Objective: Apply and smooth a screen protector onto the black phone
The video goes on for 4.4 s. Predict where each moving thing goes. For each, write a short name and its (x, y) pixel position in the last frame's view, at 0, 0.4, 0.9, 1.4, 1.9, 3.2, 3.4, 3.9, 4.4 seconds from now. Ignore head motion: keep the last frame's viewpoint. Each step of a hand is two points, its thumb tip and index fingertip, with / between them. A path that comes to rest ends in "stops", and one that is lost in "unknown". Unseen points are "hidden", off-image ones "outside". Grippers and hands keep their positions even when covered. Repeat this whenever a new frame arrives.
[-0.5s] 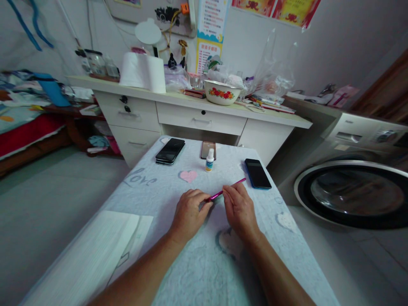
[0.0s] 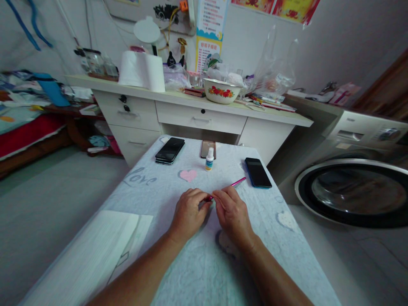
right hand: (218, 199)/(211, 198) (230, 189)/(225, 188) (222, 195)/(216, 193) (221, 197)/(214, 194) (226, 191)/(221, 190) (228, 191)/(223, 190) (226, 192)/(220, 191) (218, 198)/(212, 195) (228, 191)/(223, 189)

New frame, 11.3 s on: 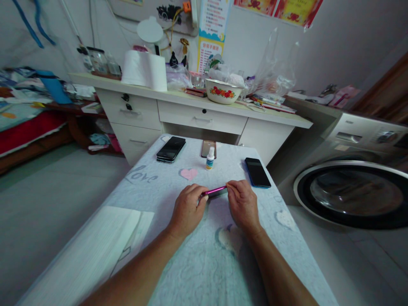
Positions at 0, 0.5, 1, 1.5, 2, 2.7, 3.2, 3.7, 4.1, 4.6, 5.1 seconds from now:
left hand: (205, 197)/(211, 194) (206, 197)/(210, 194) (206, 197)/(211, 194) (206, 197)/(211, 196) (206, 196)/(211, 194) (206, 195)/(210, 193) (206, 195)/(209, 191) (205, 192)/(207, 189) (200, 188)/(200, 182) (197, 190)/(198, 184) (195, 193)/(197, 190)
right hand: (231, 187)/(226, 186) (233, 186)/(229, 185) (235, 185)/(230, 184) (220, 193)/(213, 190) (228, 189)/(222, 185) (246, 180)/(242, 177) (247, 179)/(244, 178) unknown

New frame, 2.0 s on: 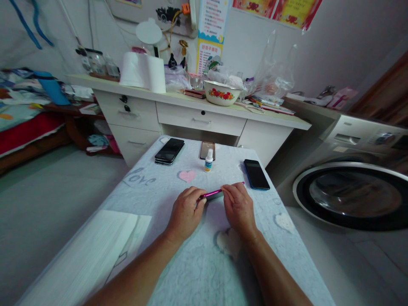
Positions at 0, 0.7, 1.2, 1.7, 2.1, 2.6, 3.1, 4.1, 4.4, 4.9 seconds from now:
black phone with magenta-purple edges: (217, 193) (220, 191) (221, 190) (220, 189) (216, 193) (214, 198) (213, 201) stops
left hand: (204, 199)/(209, 197) (205, 198)/(209, 196) (205, 198)/(208, 194) (203, 195)/(205, 192) (198, 191)/(199, 185) (195, 193)/(196, 187) (193, 196)/(196, 192) (204, 206)/(200, 192) (202, 222)/(200, 193) (200, 214)/(199, 188)
right hand: (226, 191)/(221, 188) (245, 182)/(240, 180) (245, 182)/(243, 180) unknown

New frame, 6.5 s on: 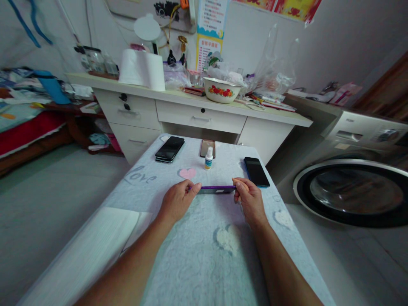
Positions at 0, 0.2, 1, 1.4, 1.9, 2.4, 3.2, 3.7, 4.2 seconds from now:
black phone with magenta-purple edges: (214, 190) (214, 189) (214, 189) (214, 190) (212, 197) (213, 201) stops
left hand: (201, 185)/(195, 193) (200, 184)/(195, 194) (196, 183)/(193, 194) (198, 185)/(194, 194) (204, 208)/(198, 191) (201, 217)/(198, 195) (199, 190)/(200, 191) (187, 184)/(192, 183) (187, 185)/(193, 183)
right hand: (237, 182)/(233, 181) (237, 182)/(233, 180) (236, 181)/(232, 180) (236, 182)/(233, 181) (232, 187)/(232, 191) (232, 190)/(230, 193) (226, 190)/(222, 193) (232, 189)/(228, 192) (223, 189)/(220, 194)

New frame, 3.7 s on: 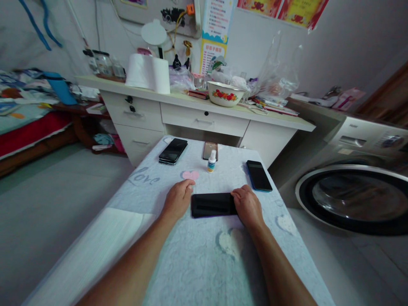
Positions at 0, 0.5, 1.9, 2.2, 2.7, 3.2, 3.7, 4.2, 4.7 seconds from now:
right hand: (235, 192)/(231, 195) (226, 193)/(222, 197) (212, 195)/(211, 201) (203, 197)/(201, 201) (197, 197)/(194, 200) (196, 201)/(193, 205) (197, 196)/(194, 198) stops

